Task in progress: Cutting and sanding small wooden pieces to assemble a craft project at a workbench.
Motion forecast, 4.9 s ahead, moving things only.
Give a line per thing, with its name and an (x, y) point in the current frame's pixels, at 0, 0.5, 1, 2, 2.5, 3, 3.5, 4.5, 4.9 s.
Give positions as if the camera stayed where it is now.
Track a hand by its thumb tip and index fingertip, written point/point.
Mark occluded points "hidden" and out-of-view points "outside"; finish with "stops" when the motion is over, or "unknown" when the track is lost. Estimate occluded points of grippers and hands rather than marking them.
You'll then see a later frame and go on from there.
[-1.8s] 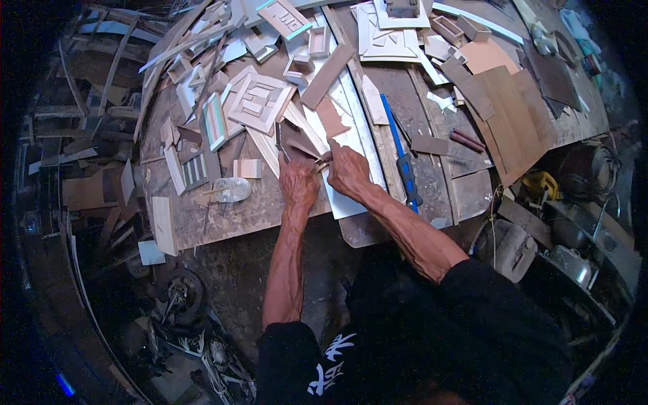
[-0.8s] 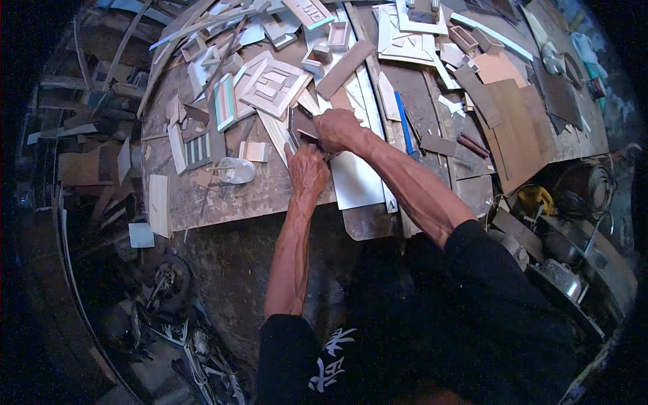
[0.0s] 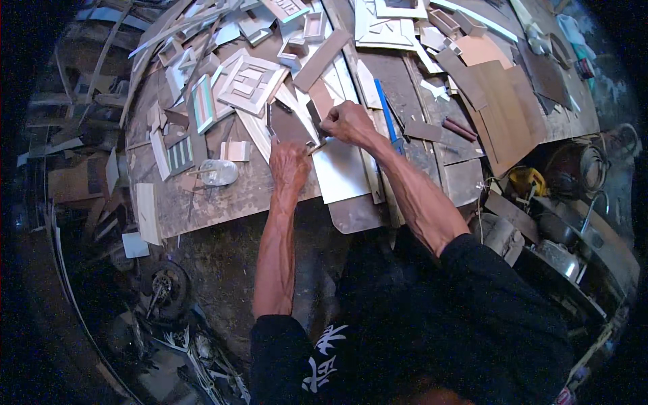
thin dark wooden strip: (315, 115) (308, 125) (303, 122) stops
right hand: (325, 127)/(330, 127) (314, 133)/(317, 132) (310, 129)/(317, 129) (310, 133)/(316, 132) (310, 131)/(314, 131) (314, 137)/(319, 136) (314, 140)/(320, 137) (312, 132)/(319, 133) (313, 133)/(318, 131)

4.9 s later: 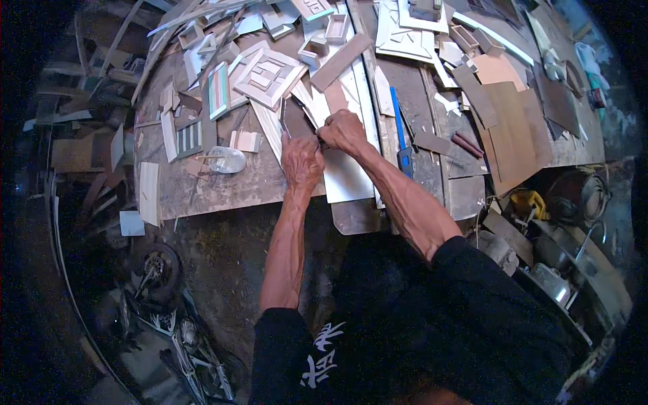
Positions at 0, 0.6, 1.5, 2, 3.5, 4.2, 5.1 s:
left hand: (315, 149)/(317, 142) (320, 148)/(318, 144) (297, 96)/(301, 83) (305, 112)/(316, 112) (306, 109)/(311, 108) (306, 112)/(309, 112) (275, 89)/(267, 74)

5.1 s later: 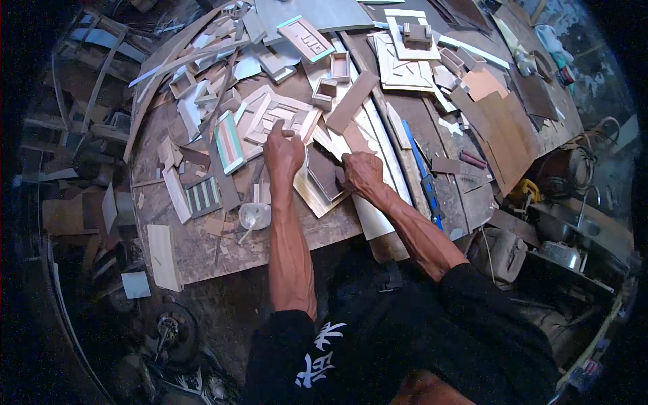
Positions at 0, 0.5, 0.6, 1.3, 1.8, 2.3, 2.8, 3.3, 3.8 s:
left hand: (295, 136)/(282, 121) (314, 158)/(291, 146) (315, 164)/(291, 148) (315, 166)/(289, 146) (312, 166)/(288, 146) (314, 166)/(285, 146) (318, 163)/(282, 143) (303, 164)/(294, 145) (307, 186)/(288, 171)
right hand: (348, 168)/(351, 168) (322, 151)/(332, 146) (326, 151)/(331, 150) (325, 152)/(328, 151) (327, 153)/(326, 152) (326, 152)/(328, 149) (362, 147)/(363, 138) (355, 154)/(352, 148) (350, 161)/(348, 152)

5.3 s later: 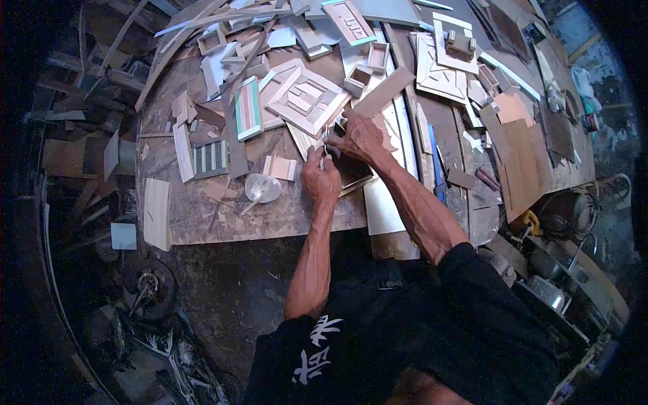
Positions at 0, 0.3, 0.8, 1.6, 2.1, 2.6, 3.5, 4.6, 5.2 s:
left hand: (327, 158)/(313, 146) (322, 160)/(308, 147) (316, 148)/(313, 149) (323, 142)/(309, 129) (336, 156)/(337, 146) (335, 155)/(331, 136) (338, 151)/(330, 137) (384, 218)/(373, 185) (477, 257)/(484, 211)
right hand: (328, 140)/(346, 122) (327, 139)/(344, 121) (369, 132)/(375, 121) (370, 150)/(370, 143) (364, 143)/(355, 135) (358, 144)/(350, 135) (355, 147)/(346, 139) (412, 184)/(412, 198) (481, 193)/(465, 202)

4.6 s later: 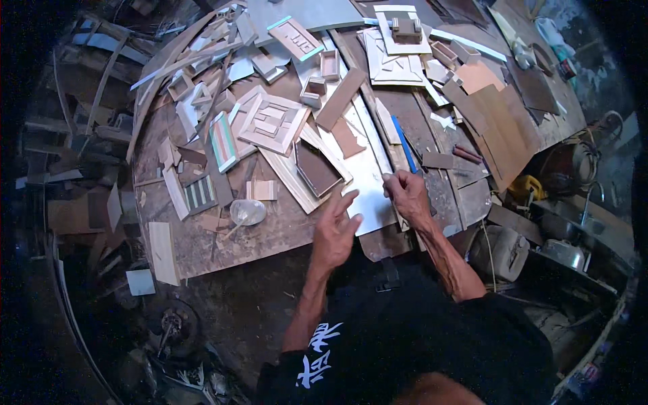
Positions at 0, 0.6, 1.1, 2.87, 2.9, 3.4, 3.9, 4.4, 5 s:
stack of brown veneer sheets: (492, 130) (492, 130) (492, 130) (492, 130) (492, 130) (502, 138) (516, 120) (509, 102) (510, 97)
left hand: (360, 217)/(345, 187) (464, 236)/(458, 187) (488, 208)/(472, 164) (483, 192)/(480, 189) (485, 191)/(481, 188) (510, 191)/(505, 180) (482, 167)/(478, 154) (456, 119)/(452, 97) (460, 119)/(451, 90)
right hand: (384, 178)/(389, 192) (456, 169)/(441, 183) (457, 140)/(451, 161) (512, 172)/(512, 176) (511, 173)/(507, 176) (520, 172)/(524, 168) (535, 155)/(536, 151) (515, 129)/(519, 134) (505, 125)/(504, 131)

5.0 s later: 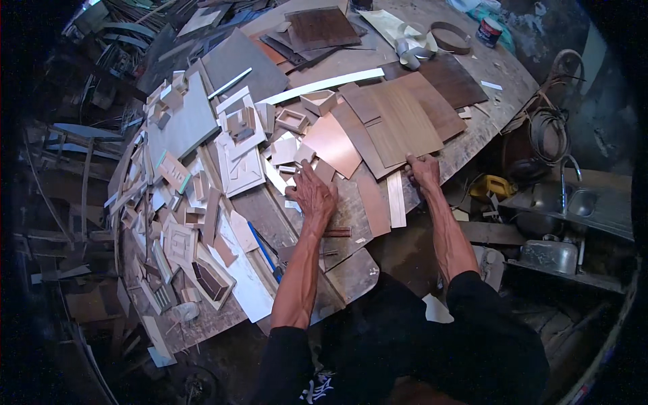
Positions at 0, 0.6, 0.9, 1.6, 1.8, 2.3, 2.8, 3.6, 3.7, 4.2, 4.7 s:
small tan plywood piece: (324, 172) (323, 222) (289, 265) (268, 301) (264, 299) (266, 302) (276, 294) (279, 290) (276, 291) (274, 296) (276, 300)
dark red rolled sandpaper: (337, 232) (337, 232) (337, 232) (337, 232) (337, 232) (337, 232) (337, 232) (305, 269) (309, 245) (312, 250) (313, 265)
left hand: (332, 184)/(304, 162) (323, 240)/(290, 212) (288, 260)/(282, 248) (256, 281)/(254, 268) (260, 286)/(254, 271) (259, 290)/(261, 274) (269, 283)/(264, 273) (256, 280)/(273, 255) (255, 276)/(270, 255) (262, 284)/(266, 254) (270, 285)/(271, 262)
right hand: (407, 155)/(409, 162) (323, 221)/(328, 214) (302, 252)/(299, 265) (274, 298)/(277, 304) (274, 300)/(277, 305) (287, 288)/(293, 288) (303, 298)/(301, 289) (312, 272)/(288, 252) (320, 265)/(303, 242) (326, 270)/(307, 253) (327, 279)/(304, 254)

